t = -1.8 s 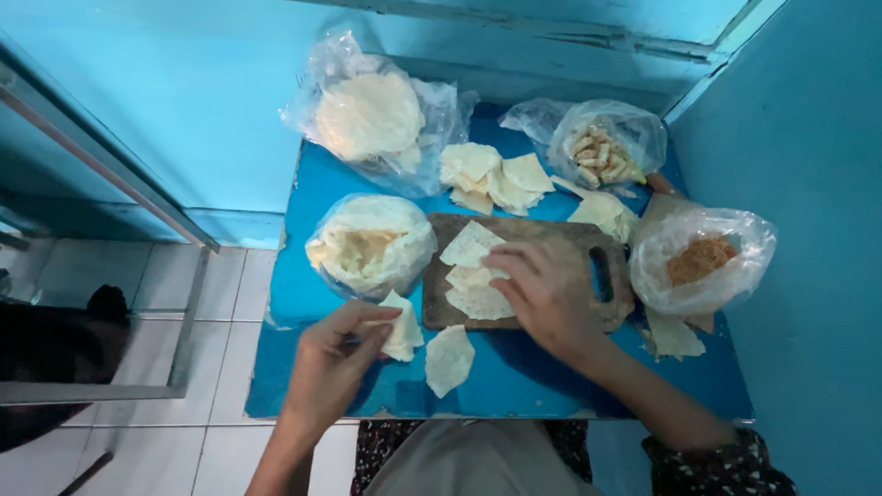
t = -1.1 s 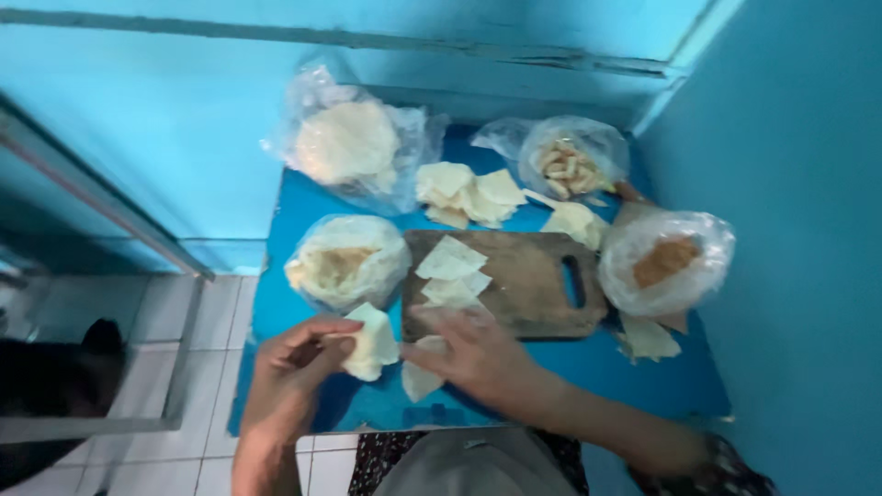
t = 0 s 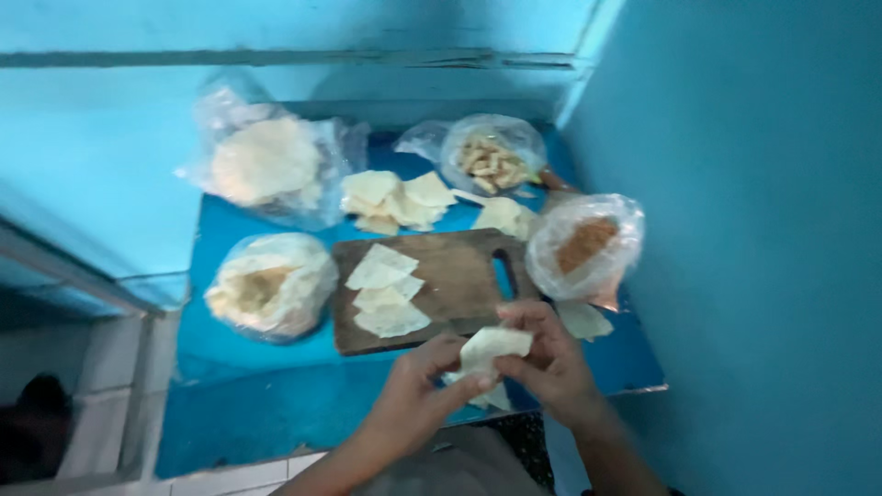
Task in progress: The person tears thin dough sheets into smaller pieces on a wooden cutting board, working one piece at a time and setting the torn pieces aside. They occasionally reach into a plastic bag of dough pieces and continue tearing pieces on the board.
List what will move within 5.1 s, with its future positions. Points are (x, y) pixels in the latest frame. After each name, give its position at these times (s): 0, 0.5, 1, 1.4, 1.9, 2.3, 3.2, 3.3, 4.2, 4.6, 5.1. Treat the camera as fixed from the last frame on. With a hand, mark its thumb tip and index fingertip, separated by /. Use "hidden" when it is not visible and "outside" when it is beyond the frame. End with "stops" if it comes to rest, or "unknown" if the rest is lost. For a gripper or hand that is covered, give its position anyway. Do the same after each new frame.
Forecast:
thin triangular dough piece: (493, 350) (432, 394) (406, 335) stops
left hand: (483, 384)/(488, 363) (438, 377)/(433, 344) (411, 346)/(410, 328) (406, 359)/(406, 339) (413, 357)/(401, 332) (421, 355)/(409, 334) (439, 357)/(421, 327) (438, 355)/(421, 327) (426, 340)/(413, 313) (420, 329)/(413, 316) (414, 325)/(410, 315)
right hand: (501, 361)/(505, 312) (462, 381)/(465, 373) (433, 326)/(437, 307) (430, 325)/(434, 307) (446, 318)/(431, 306) (535, 169)/(515, 157) (328, 287)/(305, 287) (328, 290)/(307, 300) (336, 283)/(329, 284) (329, 258)/(316, 269) (350, 261)/(330, 277)

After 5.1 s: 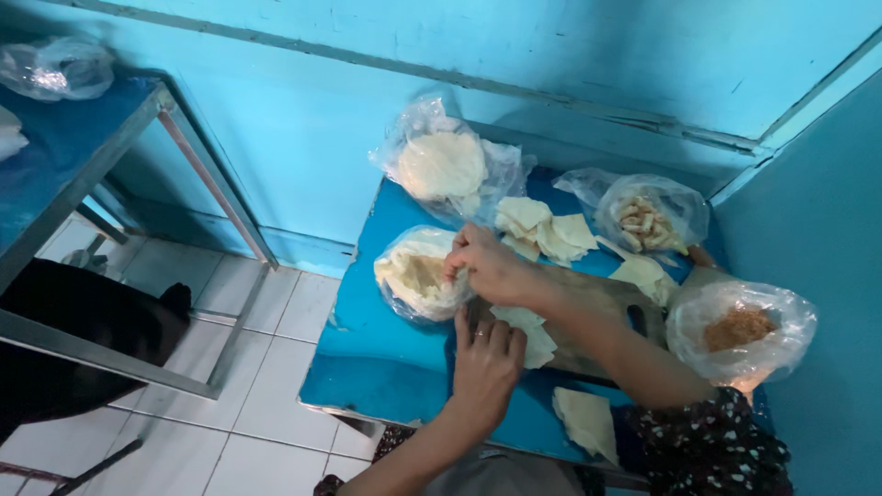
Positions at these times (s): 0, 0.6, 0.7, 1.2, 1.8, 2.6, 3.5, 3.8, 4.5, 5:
left hand: (512, 350)/(511, 340) (493, 348)/(498, 305) (490, 354)/(496, 312) (496, 351)/(496, 319) (503, 359)/(505, 336) (500, 356)/(505, 315) (502, 346)/(507, 310) (500, 347)/(507, 316) (496, 347)/(503, 310) (500, 341)/(505, 313)
right hand: (470, 271)/(449, 280) (553, 320)/(523, 314) (557, 332)/(519, 323) (556, 332)/(545, 310) (443, 282)/(444, 278) (549, 336)/(520, 304) (502, 253)/(444, 262) (544, 272)/(502, 268) (549, 322)/(517, 288) (584, 263)/(557, 238)

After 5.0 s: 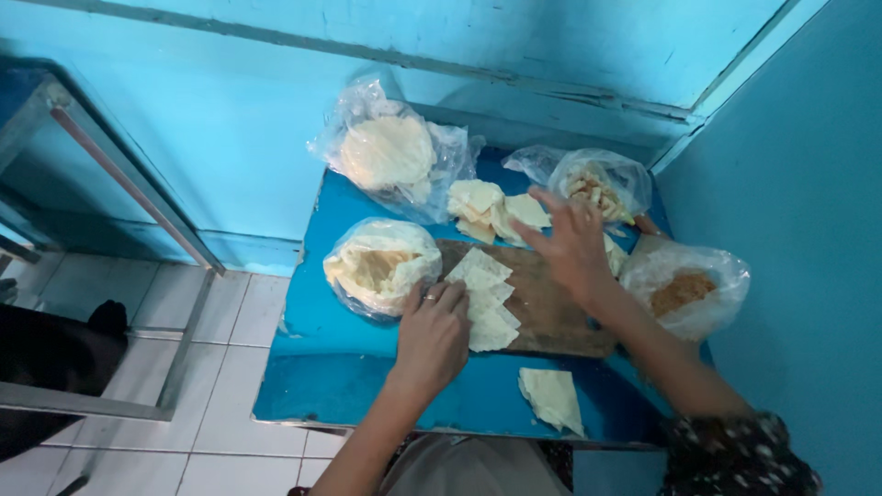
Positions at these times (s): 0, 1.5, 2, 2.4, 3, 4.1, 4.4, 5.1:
left hand: (463, 325)/(466, 298) (447, 338)/(443, 324) (420, 344)/(418, 333) (443, 339)/(434, 324) (454, 341)/(448, 329) (481, 337)/(468, 325) (474, 336)/(460, 323) (462, 348)/(455, 340)
right hand: (539, 240)/(511, 217) (703, 286)/(698, 268) (674, 303)/(671, 275) (681, 279)/(715, 257) (477, 340)/(489, 320) (530, 333)/(530, 301) (523, 338)/(520, 306) (540, 347)/(544, 309)

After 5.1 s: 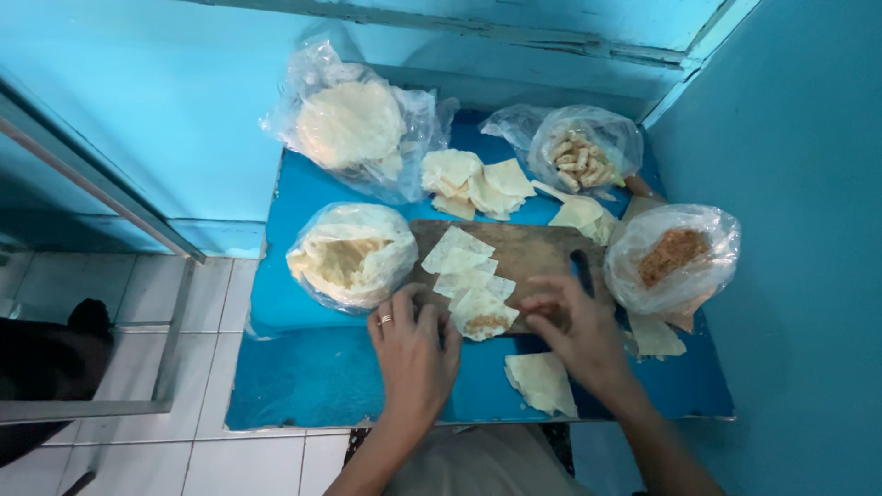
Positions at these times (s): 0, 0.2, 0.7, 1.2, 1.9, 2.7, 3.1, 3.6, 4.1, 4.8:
thin triangular dough piece: (482, 316) (484, 316) (488, 312) (483, 313) (482, 314) (480, 315) (483, 321) (485, 315) (484, 305) (475, 289)
left hand: (450, 328)/(441, 321) (457, 327)/(449, 322) (479, 341)/(481, 327) (470, 346)/(477, 321) (471, 360)/(474, 333) (470, 337)/(478, 321) (477, 325)/(476, 320) (479, 321)/(476, 314) (473, 312)/(473, 300) (466, 297)/(468, 277)
right hand: (531, 320)/(533, 281) (519, 326)/(529, 282) (514, 328)/(522, 290) (508, 331)/(517, 295) (498, 355)/(498, 320) (497, 324)/(498, 304) (497, 328)/(503, 311) (500, 325)/(499, 302) (492, 309)/(496, 289) (489, 296)/(491, 281)

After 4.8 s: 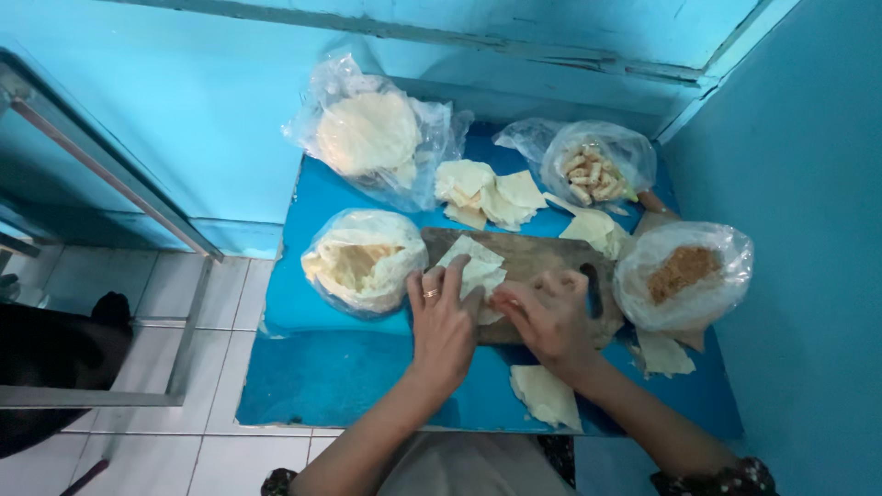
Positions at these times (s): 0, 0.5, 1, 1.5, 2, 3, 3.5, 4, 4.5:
thin triangular dough piece: (484, 298) (484, 289) (486, 280) (589, 179) hidden hidden hidden hidden hidden
left hand: (475, 305)/(477, 286) (473, 338)/(474, 302) (473, 342)/(475, 303) (476, 340)/(479, 306) (468, 351)/(479, 314) (434, 336)/(444, 309) (457, 325)/(445, 322) (460, 328)/(453, 320) (448, 322)/(446, 315)
right hand: (498, 305)/(501, 290) (499, 264)/(500, 247) (488, 287)/(481, 247) (595, 179)/(619, 146) (694, 268)/(708, 214) (666, 300)/(711, 259) (525, 302)/(542, 251) (491, 329)/(491, 300) (526, 306)/(529, 258)

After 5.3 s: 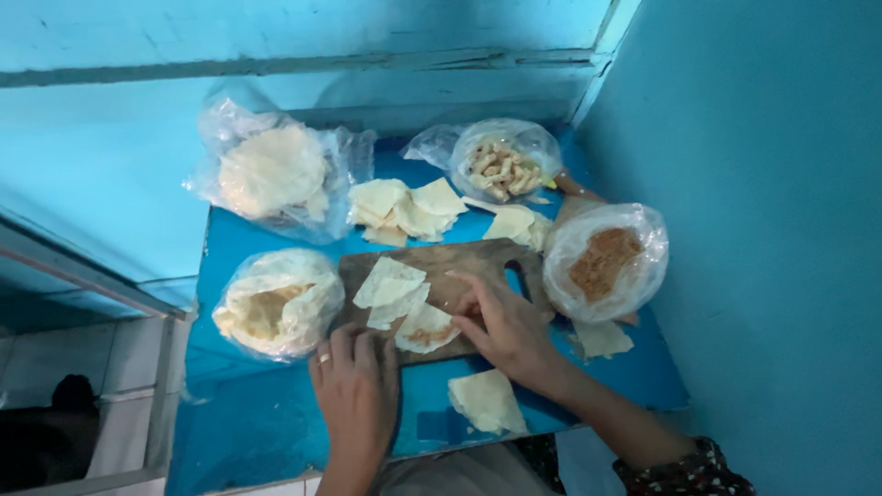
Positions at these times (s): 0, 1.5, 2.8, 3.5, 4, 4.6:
left hand: (389, 345)/(375, 338) (417, 343)/(413, 330) (421, 363)/(423, 336) (425, 336)/(416, 324) (426, 338)/(423, 330) (422, 356)/(417, 335)
right hand: (455, 320)/(450, 270) (469, 325)/(474, 271) (454, 354)/(446, 310) (443, 331)/(442, 312) (450, 329)/(451, 303) (454, 344)/(449, 330)

